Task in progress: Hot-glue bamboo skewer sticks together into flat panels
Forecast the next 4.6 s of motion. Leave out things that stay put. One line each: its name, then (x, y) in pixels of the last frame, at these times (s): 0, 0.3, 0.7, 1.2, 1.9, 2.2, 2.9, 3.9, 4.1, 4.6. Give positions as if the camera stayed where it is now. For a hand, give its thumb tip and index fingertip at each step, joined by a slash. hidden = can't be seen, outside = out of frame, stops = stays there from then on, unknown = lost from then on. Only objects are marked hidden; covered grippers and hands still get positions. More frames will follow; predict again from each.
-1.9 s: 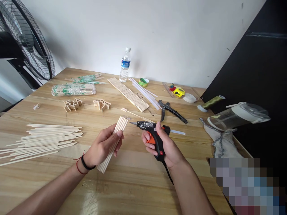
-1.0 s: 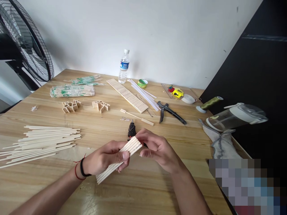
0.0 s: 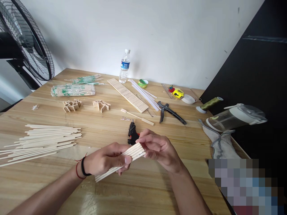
left hand: (134, 159)/(126, 169) (135, 157)/(126, 168) (135, 157)/(126, 168) (136, 158)/(126, 168) (136, 158)/(126, 169) (136, 157)/(126, 168) (136, 158)/(127, 168) (134, 153)/(126, 163) stops
right hand: (144, 156)/(138, 143) (144, 154)/(138, 142) (144, 154)/(137, 144) (144, 153)/(137, 143) (144, 155)/(137, 144) (143, 155)/(138, 144) (143, 152)/(137, 142) (141, 147)/(134, 137) (141, 146)/(134, 138) (140, 143)/(132, 137)

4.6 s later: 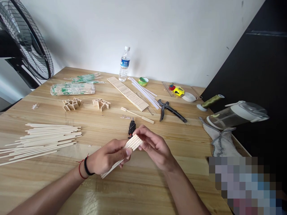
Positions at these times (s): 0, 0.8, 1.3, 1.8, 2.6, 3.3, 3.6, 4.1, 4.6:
left hand: (135, 149)/(126, 160) (135, 148)/(131, 158) (134, 148)/(132, 157) (133, 147)/(131, 157) (133, 147)/(127, 158) (134, 147)/(126, 159) (134, 146)/(127, 157) (133, 146)/(132, 155) (132, 144)/(132, 156)

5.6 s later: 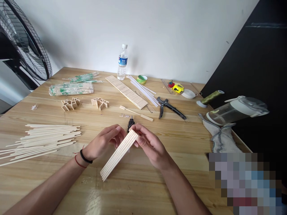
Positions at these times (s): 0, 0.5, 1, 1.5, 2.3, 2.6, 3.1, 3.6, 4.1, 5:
flat panel of bamboo skewers: (119, 155) (119, 155) (119, 155) (120, 153) (119, 154) (119, 154) (118, 149) (115, 145) stops
left hand: (123, 127)/(125, 138) (122, 128)/(132, 143) (121, 128)/(130, 149) (120, 128)/(117, 128) (129, 144)/(131, 151) (129, 145)/(132, 151) (127, 138)/(128, 145) (125, 133)/(125, 139) (126, 133)/(126, 139) (124, 132)/(124, 137)
right hand: (136, 135)/(129, 132) (136, 135)/(129, 131) (136, 136)/(129, 131) (137, 134)/(130, 130) (136, 134)/(130, 131) (136, 135)/(130, 130) (134, 129)/(131, 128) (137, 129)/(134, 134) (139, 127)/(134, 134) (142, 127)/(141, 135)

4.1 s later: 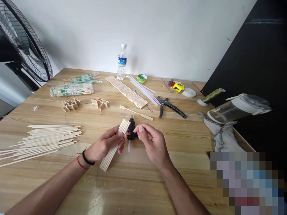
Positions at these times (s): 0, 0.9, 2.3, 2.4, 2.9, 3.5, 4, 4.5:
flat panel of bamboo skewers: (115, 145) (114, 144) (114, 147) (114, 147) (115, 148) (125, 162) (126, 167) (128, 170)
left hand: (125, 133)/(126, 139) (124, 131)/(124, 136) (127, 134)/(126, 139) (127, 135)/(126, 140) (126, 132)/(125, 142) (141, 154)/(136, 171) (143, 157)/(136, 174) (144, 161)/(138, 179)
right hand: (138, 127)/(134, 133) (141, 126)/(140, 134) (116, 158)/(126, 164) (111, 165)/(114, 166) (140, 124)/(135, 122) (155, 130)/(141, 148) (162, 131)/(147, 153) (171, 134)/(149, 155)

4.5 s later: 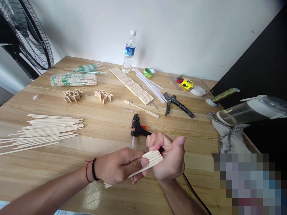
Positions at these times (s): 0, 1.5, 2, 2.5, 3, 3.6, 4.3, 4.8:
flat panel of bamboo skewers: (134, 168) (134, 167) (143, 161) stops
left hand: (152, 160)/(143, 177) (152, 157)/(147, 173) (150, 162)/(137, 167) (152, 168)/(140, 175) (152, 164)/(139, 172) (153, 162)/(139, 169) stops
right hand: (187, 134)/(157, 154) (171, 123)/(155, 148) (187, 117)/(168, 141) (187, 116)/(169, 140) (188, 115)/(169, 140) (190, 115)/(170, 141) (188, 116)/(170, 141) (188, 116)/(170, 142)

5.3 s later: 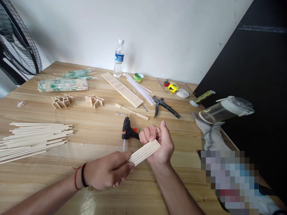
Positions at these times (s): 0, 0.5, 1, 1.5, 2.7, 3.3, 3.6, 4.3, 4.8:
flat panel of bamboo skewers: (132, 161) (132, 162) (129, 168) (121, 176) (117, 176) (115, 178) (112, 165) (113, 164) (109, 151)
left hand: (141, 164)/(130, 172) (139, 165)/(129, 174) (138, 165)/(135, 173) (140, 163)/(136, 174) (137, 162)/(135, 173) (138, 162)/(135, 170) (133, 160)/(127, 163) (132, 156)/(124, 161) (125, 136)/(120, 143)
right hand: (165, 117)/(155, 142) (168, 117)/(155, 143) (162, 119)/(151, 145) (149, 125)/(140, 151) (143, 123)/(135, 148) (145, 124)/(135, 150) (145, 123)/(134, 145) (152, 115)/(141, 129) (139, 125)/(137, 126)

